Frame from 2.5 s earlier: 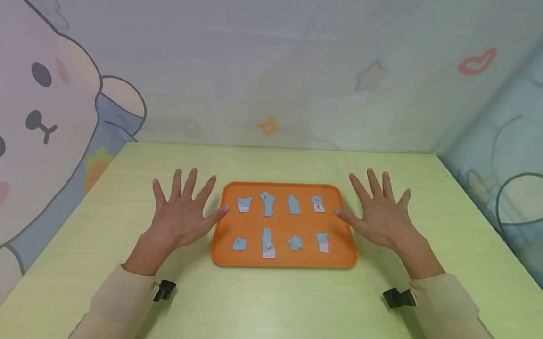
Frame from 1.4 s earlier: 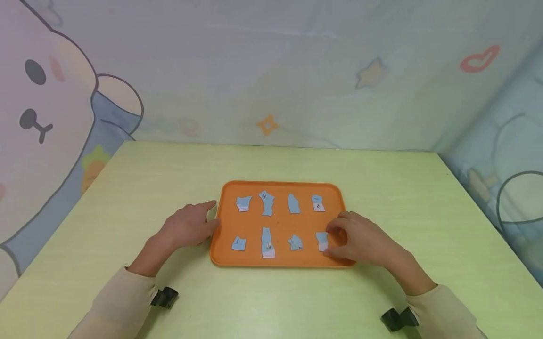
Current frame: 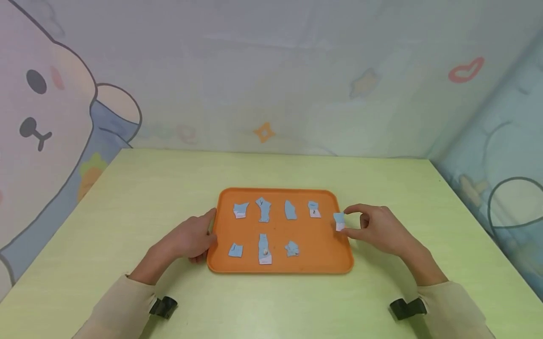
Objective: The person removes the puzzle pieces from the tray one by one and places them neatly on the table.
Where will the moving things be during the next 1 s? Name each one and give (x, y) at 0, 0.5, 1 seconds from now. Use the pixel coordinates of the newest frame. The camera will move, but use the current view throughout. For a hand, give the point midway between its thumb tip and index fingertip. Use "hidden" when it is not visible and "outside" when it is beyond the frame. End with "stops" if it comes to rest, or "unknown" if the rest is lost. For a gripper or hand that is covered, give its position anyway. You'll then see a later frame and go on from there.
small blue and pink puzzle piece: (339, 222) (351, 213) (353, 206)
right hand: (336, 221) (347, 213) (349, 206)

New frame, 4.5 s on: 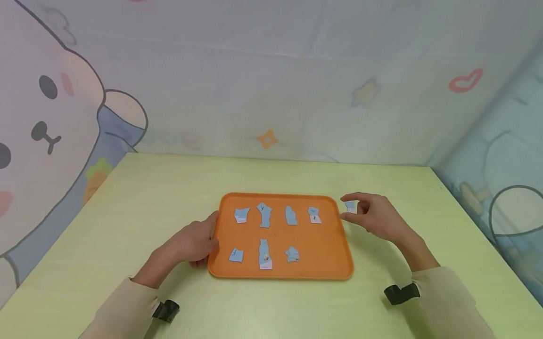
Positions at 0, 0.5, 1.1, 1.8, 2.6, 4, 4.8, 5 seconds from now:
star-like blue puzzle piece: (292, 254) (292, 254) (292, 254) (292, 254) (292, 255) (301, 243) (317, 226) (323, 222)

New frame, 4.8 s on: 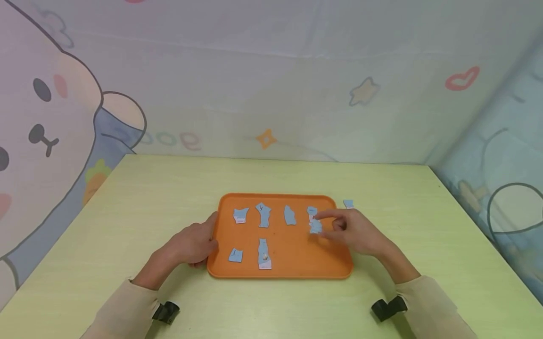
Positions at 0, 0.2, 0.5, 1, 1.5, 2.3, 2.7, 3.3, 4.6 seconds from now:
star-like blue puzzle piece: (316, 226) (322, 221) (333, 215) (348, 208) (357, 207) (365, 203) (367, 207) stops
right hand: (313, 224) (318, 219) (328, 213) (342, 207) (350, 206) (358, 201) (360, 204) (360, 203) (349, 191)

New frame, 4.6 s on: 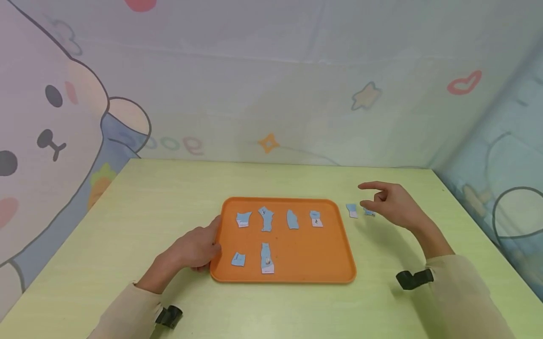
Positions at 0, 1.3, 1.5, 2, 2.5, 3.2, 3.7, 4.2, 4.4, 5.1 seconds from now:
right hand: (352, 195) (307, 220) (300, 226) (284, 243) (276, 252) (269, 252) (268, 253) (269, 252) (270, 251) (276, 246)

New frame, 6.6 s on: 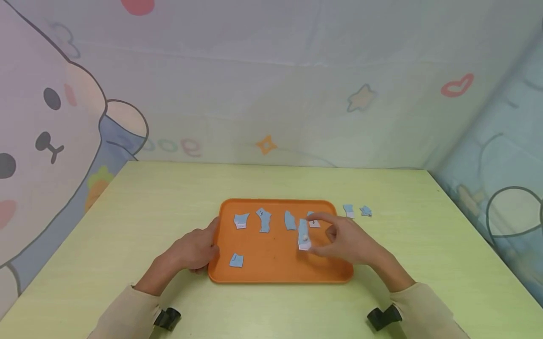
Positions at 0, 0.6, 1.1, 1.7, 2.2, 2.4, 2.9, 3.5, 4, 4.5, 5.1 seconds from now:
long blue and pink puzzle piece: (304, 234) (316, 227) (324, 224) (337, 218) (348, 216) (350, 214) (356, 212) (363, 210) (369, 207) (377, 207) (382, 209)
right hand: (303, 232) (315, 224) (322, 222) (334, 218) (344, 214) (347, 214) (351, 212) (358, 208) (364, 205) (371, 205) (375, 206)

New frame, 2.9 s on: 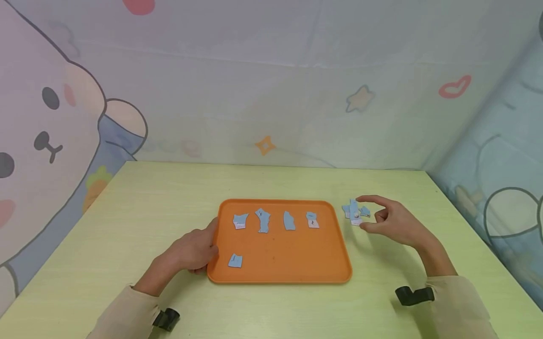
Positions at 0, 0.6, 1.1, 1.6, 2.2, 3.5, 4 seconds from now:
long blue and pink puzzle piece: (355, 212) (362, 210) (368, 207) (376, 207) (380, 209) stops
right hand: (350, 212) (356, 208) (363, 206) (370, 205) (374, 206) stops

